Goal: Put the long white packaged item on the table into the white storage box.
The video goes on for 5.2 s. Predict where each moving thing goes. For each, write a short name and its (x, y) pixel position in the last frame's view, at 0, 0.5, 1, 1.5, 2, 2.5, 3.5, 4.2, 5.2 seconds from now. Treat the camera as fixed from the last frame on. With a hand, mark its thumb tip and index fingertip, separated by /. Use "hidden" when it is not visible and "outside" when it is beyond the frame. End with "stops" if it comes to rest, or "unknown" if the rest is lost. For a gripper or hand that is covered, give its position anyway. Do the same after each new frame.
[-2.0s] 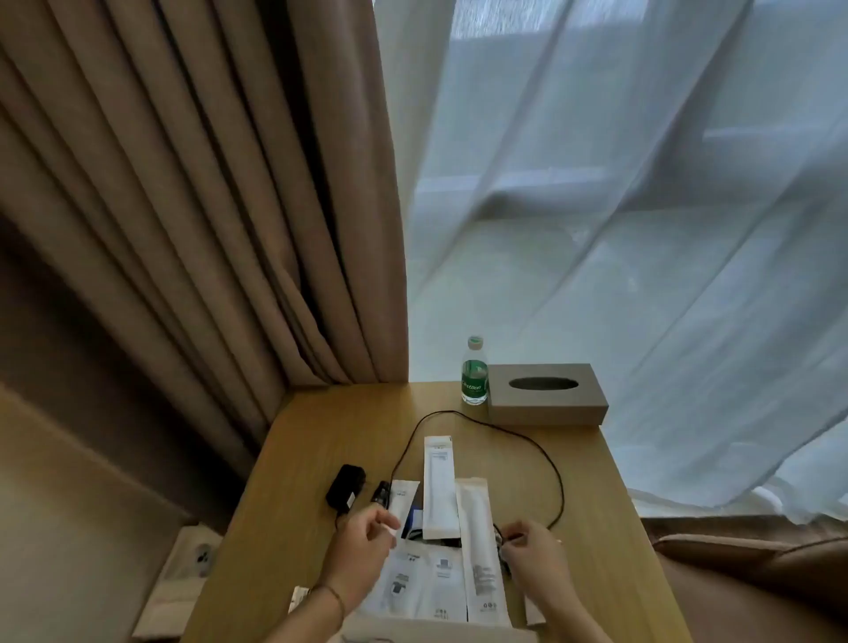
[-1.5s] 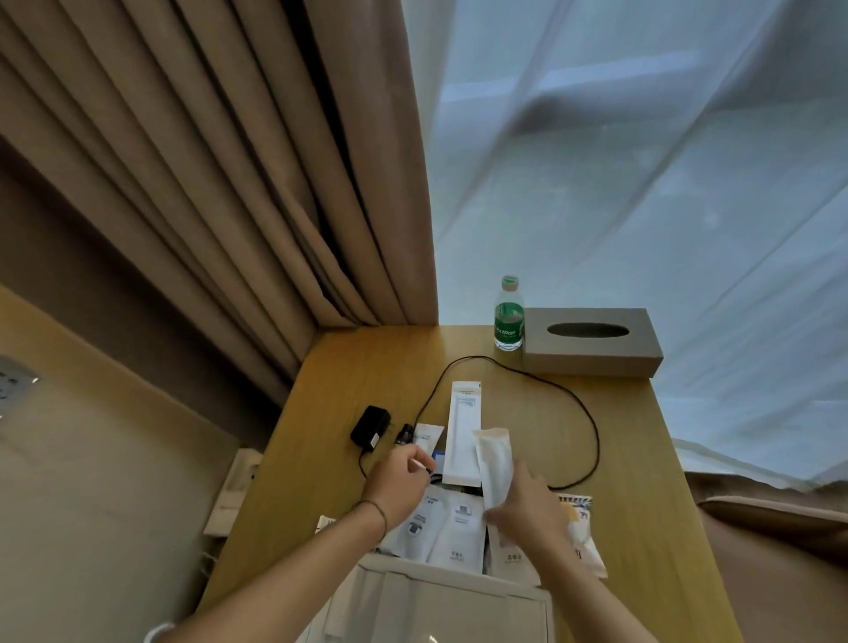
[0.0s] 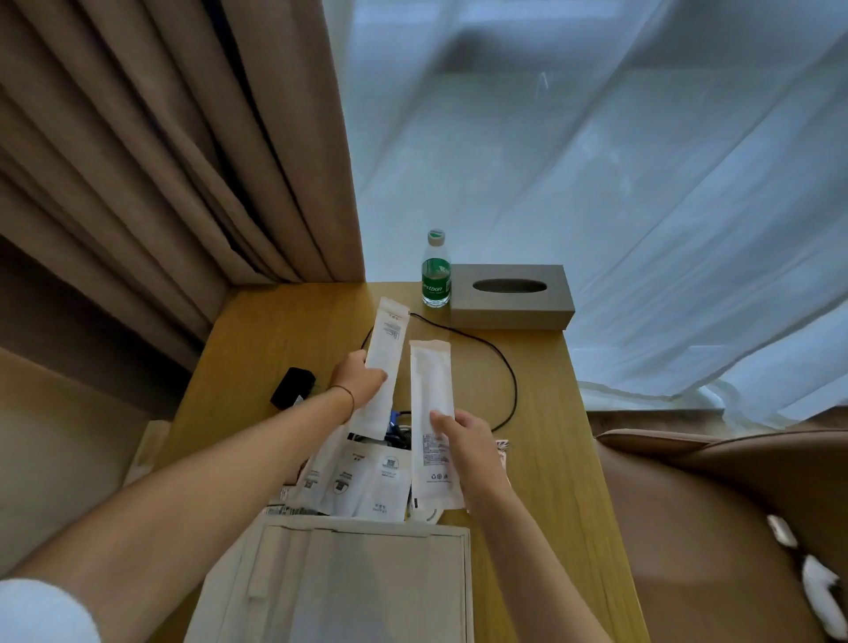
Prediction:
long white packet: (433, 424) (386, 505) (347, 615) (356, 632) (347, 633) (347, 637) outside stops
long white packet: (380, 369) (303, 449) (232, 521) (211, 550) (239, 591) outside (372, 633) outside outside
long white packet: (319, 467) (319, 467) (319, 467) (319, 467) (319, 467) (319, 467) (319, 467) (319, 467) (275, 456)
left hand: (382, 373)/(382, 367) (306, 438)/(314, 433) (240, 507)/(246, 507) (218, 537)/(230, 528) (242, 575)/(258, 567) outside/(327, 642) (380, 634)/(355, 617) (307, 540)/(318, 546) (199, 486)/(207, 486)
right hand: (432, 415)/(422, 421) (382, 503)/(376, 505) (339, 620)/(340, 607) (345, 633)/(353, 632) (341, 633)/outside (396, 587)/(383, 591) (392, 616)/(373, 621) (361, 485)/(345, 490) (320, 439)/(342, 384)

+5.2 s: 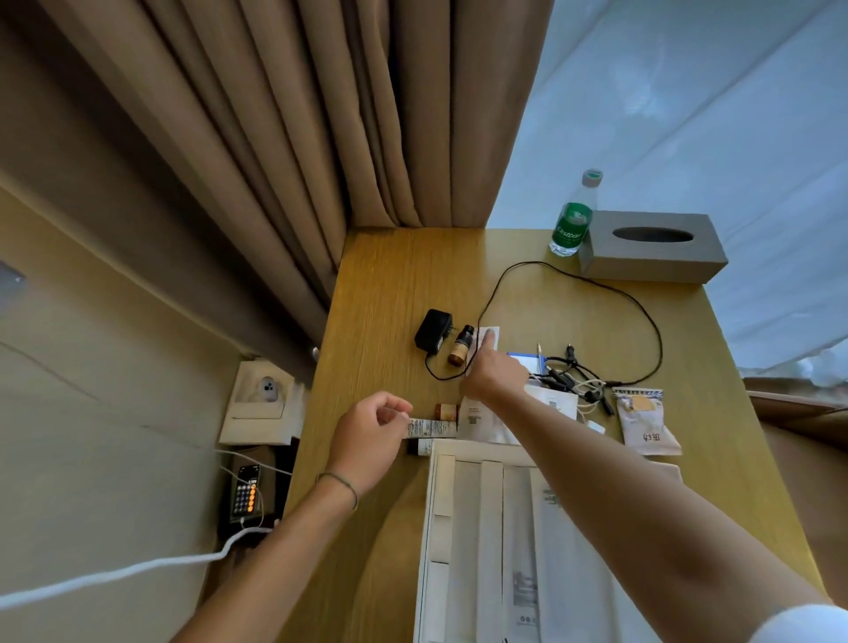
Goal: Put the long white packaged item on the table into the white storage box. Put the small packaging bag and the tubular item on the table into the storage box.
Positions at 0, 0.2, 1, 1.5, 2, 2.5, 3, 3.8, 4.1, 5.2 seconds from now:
long white packet: (478, 387) (487, 380) (606, 391) (639, 450) (627, 545) (610, 570) (595, 566) (586, 562) stops
small white sachet: hidden hidden (503, 412) (499, 400) (523, 408) (505, 492) (504, 512) (531, 571) (534, 588) (530, 590)
left hand: (404, 411)/(413, 411) (411, 407)/(420, 409) (510, 409)/(486, 369) (514, 414)/(492, 372) (527, 399)/(530, 387) (501, 486)/(507, 467) (502, 499)/(508, 483) (532, 574)/(534, 545) (532, 591)/(540, 556) (550, 418)/(561, 412)
right hand: (476, 379)/(493, 327) (480, 376)/(505, 335) (590, 400)/(589, 391) (632, 433)/(627, 433) (621, 514)/(633, 560) (597, 539)/(605, 571) (601, 547)/(588, 541) (612, 537)/(613, 562) (617, 534)/(609, 547) (663, 410)/(663, 414)

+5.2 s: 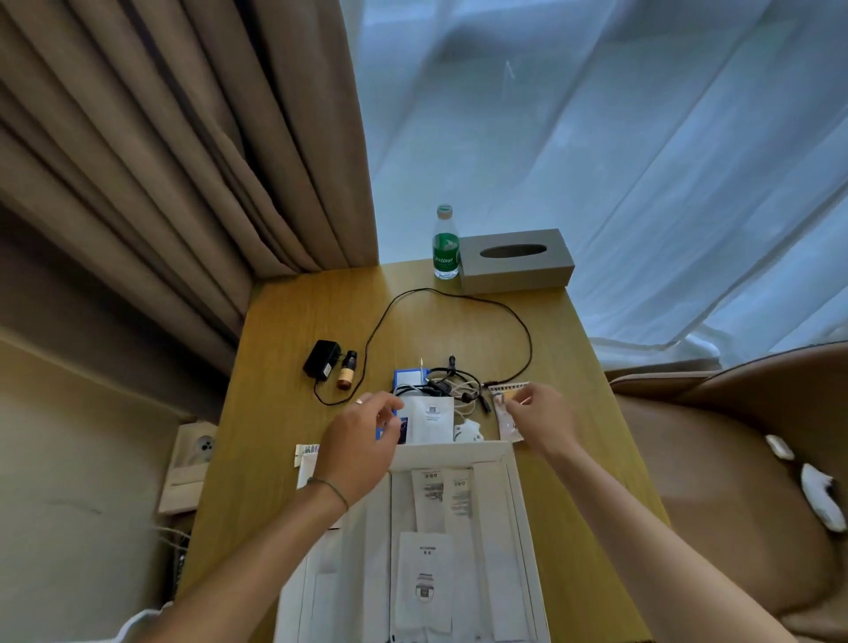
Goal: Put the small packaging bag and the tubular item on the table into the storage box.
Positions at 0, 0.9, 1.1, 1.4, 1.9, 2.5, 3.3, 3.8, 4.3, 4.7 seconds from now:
small white sachet: (429, 419) (429, 419) (432, 421) (433, 421) (412, 395) (366, 416) (371, 493) (441, 561) (464, 586) (464, 581)
snack packet with orange picture: (510, 411) (520, 405) (514, 393) (504, 393) (486, 412) (412, 513) (420, 502) (409, 502) stops
left hand: (393, 417)/(402, 410) (405, 413)/(411, 409) (412, 416)/(408, 416) (445, 413)/(408, 412) (418, 385)/(405, 381) (362, 396)/(363, 389) (367, 480)/(364, 462) (436, 542)/(437, 531) (453, 561)/(451, 536) (460, 532)/(453, 510)
right hand: (508, 396)/(513, 401) (509, 406)/(527, 392) (503, 395)/(516, 378) (494, 393)/(500, 378) (495, 410)/(480, 397) (414, 511)/(420, 494) (438, 494)/(431, 486) (468, 487)/(456, 469) (474, 492)/(457, 475) (473, 472)/(455, 460)

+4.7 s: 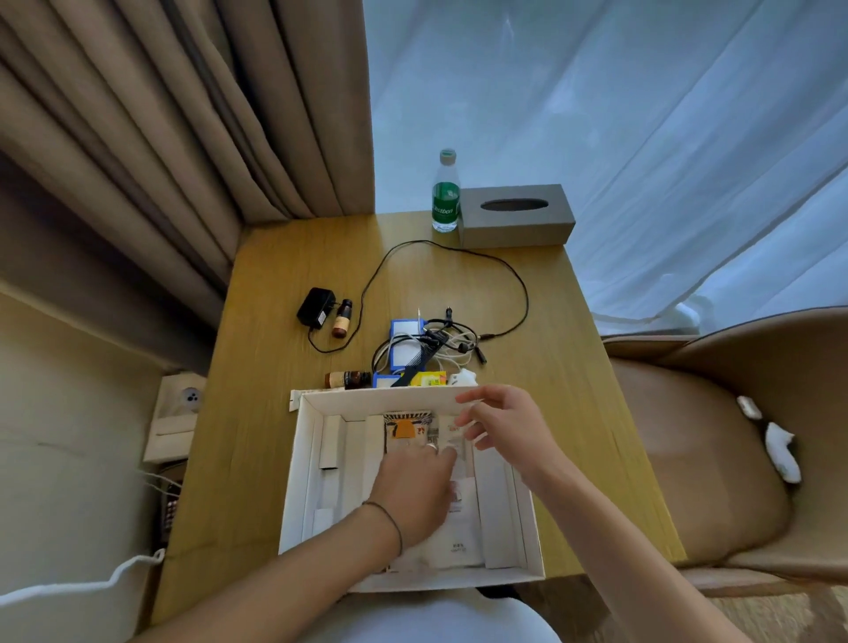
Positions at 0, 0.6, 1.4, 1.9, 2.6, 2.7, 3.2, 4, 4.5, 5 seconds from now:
yellow tea bag sachet: (428, 379) (428, 379) (428, 358) (398, 349) (391, 380) (395, 386) (447, 435) (432, 446) (441, 448) (441, 448)
white tube with black cap: (299, 398) (299, 398) (299, 398) (337, 399) (345, 401) (339, 396) (302, 355) (341, 463) (352, 530) (353, 544)
left hand: (458, 470)/(451, 451) (415, 351)/(422, 349) (357, 354)/(364, 355) (329, 401)/(328, 377) (333, 409)/(331, 393) (334, 405)/(328, 401) (302, 350)/(299, 337) (352, 462)/(347, 418) (365, 514)/(363, 484) (346, 502)/(352, 486)
right hand: (475, 413)/(457, 402) (456, 341)/(445, 339) (430, 356)/(437, 350) (402, 344)/(410, 339) (394, 373)/(403, 368) (401, 382)/(404, 363) (460, 421)/(457, 438) (433, 437)/(441, 451) (416, 457)/(424, 475) (415, 448)/(421, 466)

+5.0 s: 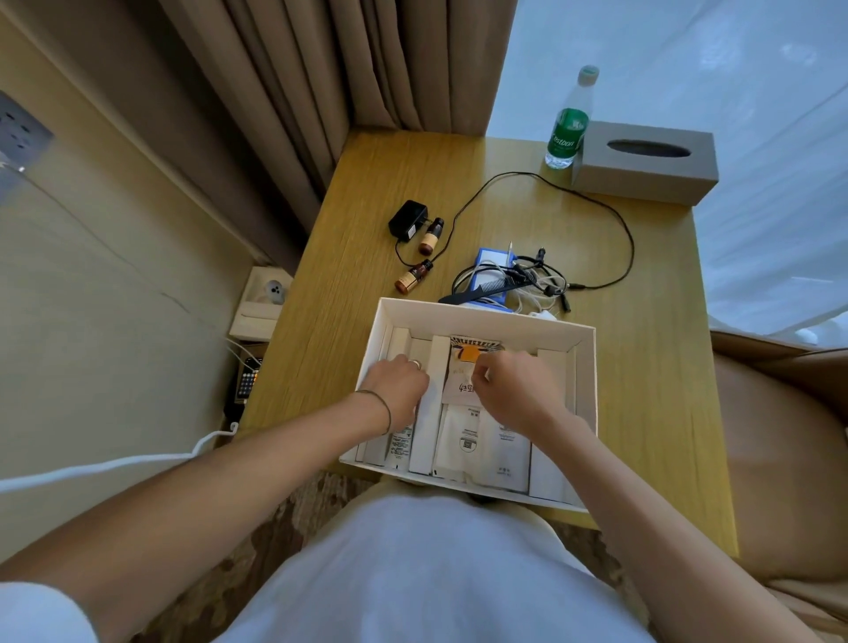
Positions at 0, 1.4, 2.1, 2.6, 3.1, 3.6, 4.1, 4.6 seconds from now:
white tube with black cap: hidden (402, 307) (409, 307) (394, 279) (365, 259) (403, 374) (400, 428) (400, 432)
small brown bottle: (413, 276) (407, 282) (412, 237) (425, 246) (433, 274) (461, 333) (472, 364) (477, 362)
left hand: (405, 401)/(413, 389) (358, 290)/(365, 288) (405, 319)/(402, 309) (395, 302)/(392, 284) (386, 265)/(375, 216) (421, 361)/(423, 347) (407, 395)/(413, 393) (398, 387)/(409, 382)
right hand: (484, 367)/(485, 386) (409, 277)/(410, 269) (402, 233)/(410, 236) (416, 240)/(423, 249) (423, 267)/(430, 278) (452, 329)/(455, 336) (464, 360)/(464, 363) (472, 353)/(470, 357)

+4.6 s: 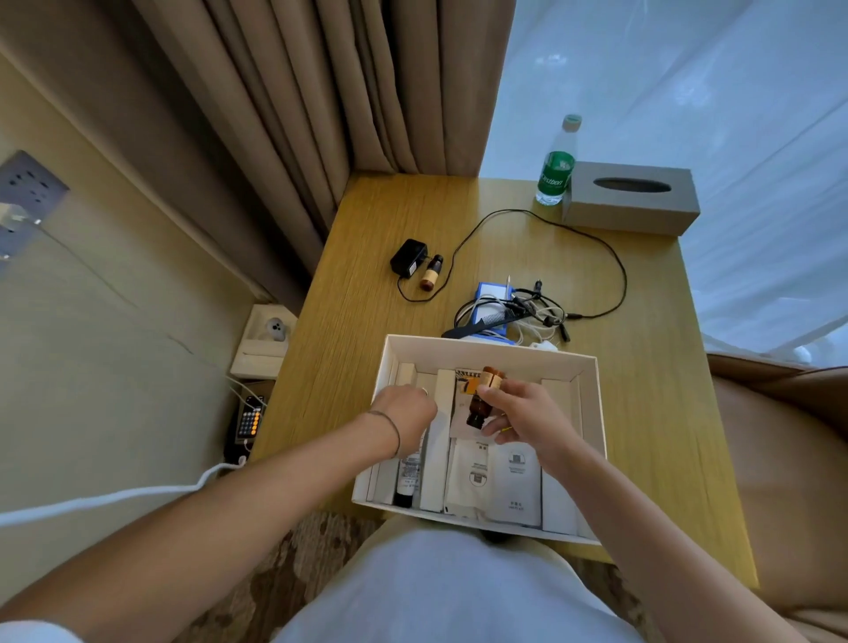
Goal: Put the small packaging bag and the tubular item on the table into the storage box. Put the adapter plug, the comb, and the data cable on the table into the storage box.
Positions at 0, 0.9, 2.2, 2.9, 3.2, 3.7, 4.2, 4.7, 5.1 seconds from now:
small brown bottle: (484, 396) (419, 388) (422, 394) (422, 394) (422, 394) (422, 394) (422, 394) hidden hidden
small brown bottle: (431, 273) (431, 273) (431, 273) (439, 267) (440, 268) (449, 263) (439, 298) (431, 386) (420, 416)
white adapter plug: (545, 346) (545, 346) (545, 346) (545, 346) (545, 346) (532, 356) (535, 321) (520, 334) (489, 418)
left hand: (406, 424)/(417, 419) (361, 352)/(374, 353) (418, 286)/(430, 280) (443, 271)/(434, 259) (445, 272)/(441, 258) (460, 251)/(452, 242) (455, 279)/(451, 269) (446, 377)/(448, 361) (433, 389)/(441, 377)
right hand: (478, 388)/(476, 392) (409, 376)/(421, 389) (478, 282)/(476, 299) (543, 320)/(531, 317) (557, 346)/(532, 335) (541, 364)/(517, 345) (535, 340)/(532, 317) (511, 351)/(507, 325) (484, 428)/(490, 411)

